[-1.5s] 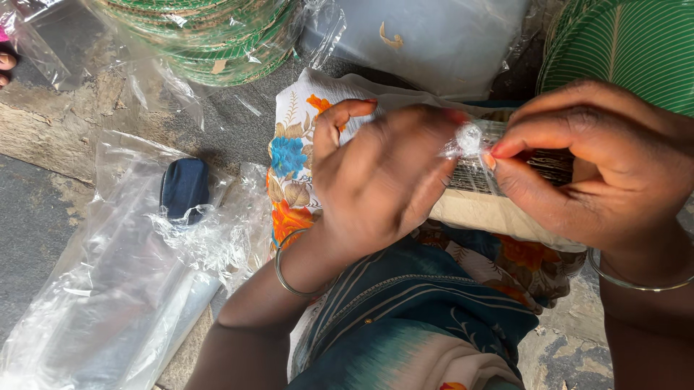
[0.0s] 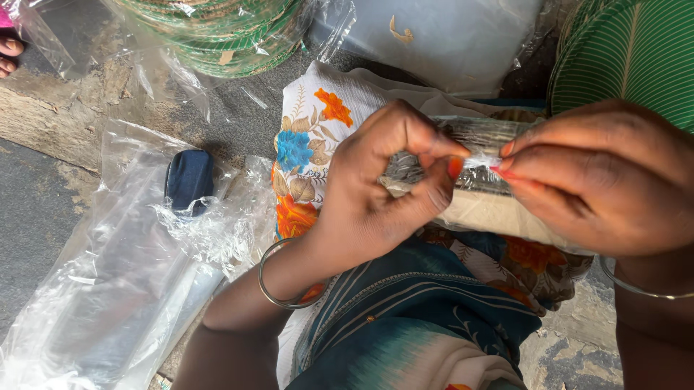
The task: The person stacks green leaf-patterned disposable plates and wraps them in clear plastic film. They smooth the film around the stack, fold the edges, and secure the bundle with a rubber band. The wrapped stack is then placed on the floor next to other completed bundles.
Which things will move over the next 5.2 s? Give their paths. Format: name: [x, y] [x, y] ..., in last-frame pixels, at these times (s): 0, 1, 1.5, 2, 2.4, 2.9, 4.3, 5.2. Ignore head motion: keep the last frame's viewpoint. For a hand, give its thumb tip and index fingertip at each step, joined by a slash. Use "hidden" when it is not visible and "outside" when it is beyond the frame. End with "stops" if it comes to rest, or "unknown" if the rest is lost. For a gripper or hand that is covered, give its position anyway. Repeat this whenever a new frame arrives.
thick stack of green leaf-patterned plates: [488, 190] [511, 198] [502, 189] [487, 204] [470, 198] [484, 161] [522, 208] [505, 195]
clear plastic bag: [479, 168] [507, 181] [444, 163] [427, 194] [399, 194] [407, 159] [486, 116] [564, 162]
left hand: [455, 174]/[457, 154] [486, 195]/[476, 177] [405, 146]/[402, 139] [438, 146]/[436, 139] [378, 139]/[372, 140] [377, 148]/[378, 132] [486, 264]/[523, 135] [371, 206]/[403, 130]
right hand: [500, 187]/[510, 169] [577, 167]/[577, 155] [496, 224]/[551, 152] [471, 240]/[520, 166] [484, 220]/[516, 157] [507, 158]/[528, 112] [495, 269]/[564, 166] [645, 180]/[650, 149]

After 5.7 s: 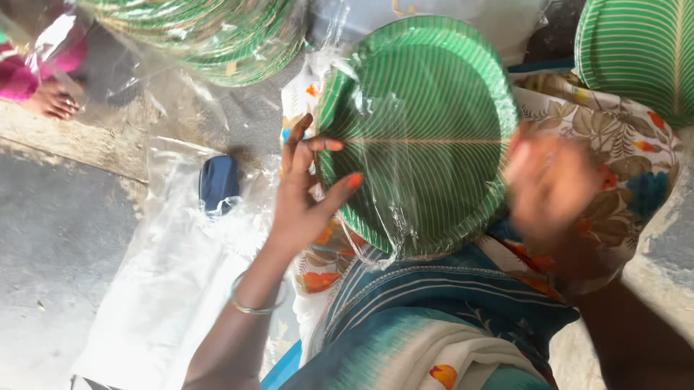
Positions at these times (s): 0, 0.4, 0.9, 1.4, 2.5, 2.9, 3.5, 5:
thick stack of green leaf-patterned plates: [418, 139] [411, 154] [414, 162] [445, 179] [433, 172] [420, 154] [365, 166] [431, 162]
clear plastic bag: [428, 146] [425, 149] [474, 167] [498, 183] [494, 187] [482, 203] [452, 229] [171, 214]
left hand: [346, 181]/[307, 131] [317, 160]/[318, 96] [320, 170]/[316, 101] [348, 187]/[358, 103] [342, 180]/[349, 105] [319, 155]/[319, 90] [270, 156]/[263, 114] [364, 204]/[337, 146]
right hand: [515, 144]/[514, 141] [511, 35]/[499, 29] [604, 110]/[593, 141] [509, 87]/[511, 85] [581, 109]/[574, 128] [587, 123]/[580, 148] [542, 164]/[555, 191] [433, 189]/[477, 121]

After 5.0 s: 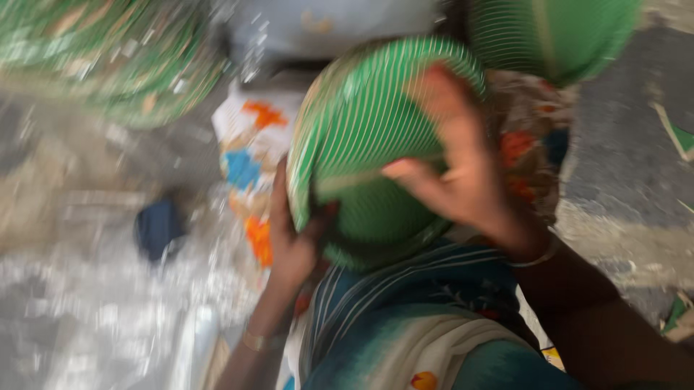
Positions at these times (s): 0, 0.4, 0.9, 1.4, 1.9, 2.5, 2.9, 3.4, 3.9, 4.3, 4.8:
thick stack of green leaf-patterned plates: [380, 157] [412, 112] [389, 58] outside outside outside outside outside outside outside outside
left hand: [326, 213]/[285, 161] [297, 135]/[295, 129] unknown
right hand: [395, 177]/[419, 105] [599, 112]/[521, 89] [451, 78]/[437, 61] [485, 8]/outside [502, 9]/outside [505, 7]/outside [496, 8]/outside outside outside outside outside

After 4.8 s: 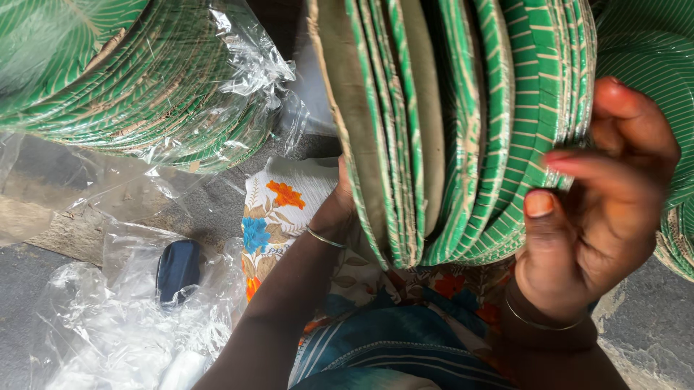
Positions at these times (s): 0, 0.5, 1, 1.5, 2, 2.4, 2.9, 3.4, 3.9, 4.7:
thick stack of green leaf-patterned plates: [455, 130] [468, 132] [482, 135] [486, 136] [463, 115] [467, 133] [477, 132] [476, 133] [470, 131] [465, 136]
left hand: [352, 137]/[396, 128] [363, 131]/[393, 129] [363, 125]/[400, 125] stops
right hand: [521, 195]/[546, 169] [510, 203]/[530, 175] [473, 242]/[545, 186] [477, 219]/[538, 183] [462, 220]/[507, 191] [454, 236]/[510, 192] [461, 223]/[519, 180] [459, 220]/[522, 183] [462, 217]/[516, 176] [482, 209]/[513, 193]

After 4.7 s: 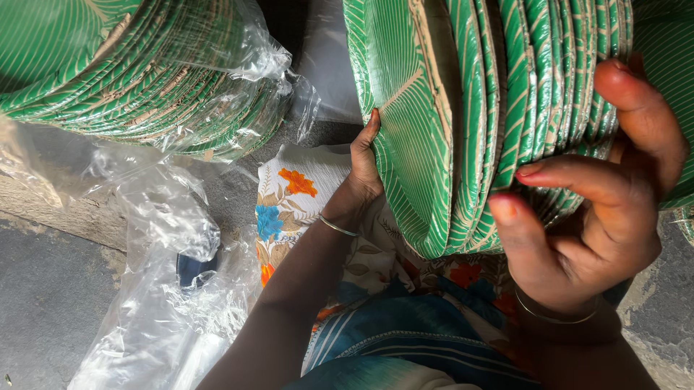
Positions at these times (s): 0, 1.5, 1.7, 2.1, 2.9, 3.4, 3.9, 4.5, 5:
thick stack of green leaf-patterned plates: [483, 119] [426, 58] [368, 208] [411, 253] [428, 266] [428, 266] [430, 260] [419, 256] [420, 253]
thin bunch of green leaf-patterned plates: [678, 111] [678, 111] [678, 111] [644, 95] [450, 76] [427, 79] [377, 237] [393, 246] [396, 249]
few green leaf-patterned plates: hidden hidden hidden hidden outside outside [672, 67] outside [678, 68]
left hand: [372, 111]/[408, 110] [310, 136]/[324, 129] [302, 153]/[311, 143] [351, 178]/[351, 154] [363, 85]/[379, 91] [341, 96]/[352, 88] [318, 172]/[336, 132] [360, 130]/[363, 118] [363, 130]/[363, 120]
right hand: [498, 197]/[532, 179] [525, 243]/[580, 198] outside outside [537, 185]/[580, 99] [539, 159]/[601, 90] [661, 52]/[676, 40] outside [573, 85]/[602, 71]

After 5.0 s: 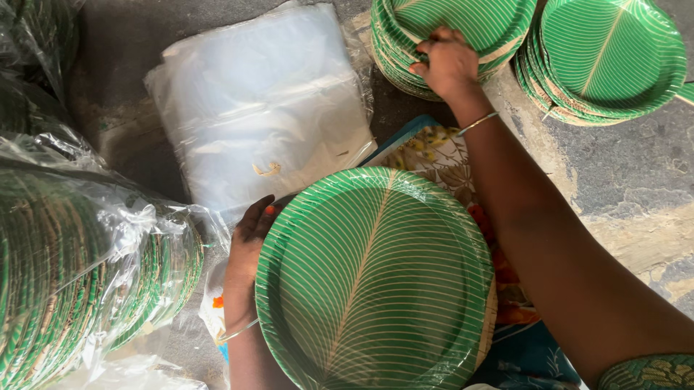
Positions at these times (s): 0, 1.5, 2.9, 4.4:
few green leaf-patterned plates: [461, 19] [468, 31] [464, 34] [464, 37]
right hand: [408, 69]/[419, 48] [411, 54]/[413, 36] [421, 44]/[412, 32] [414, 51]/[410, 41]

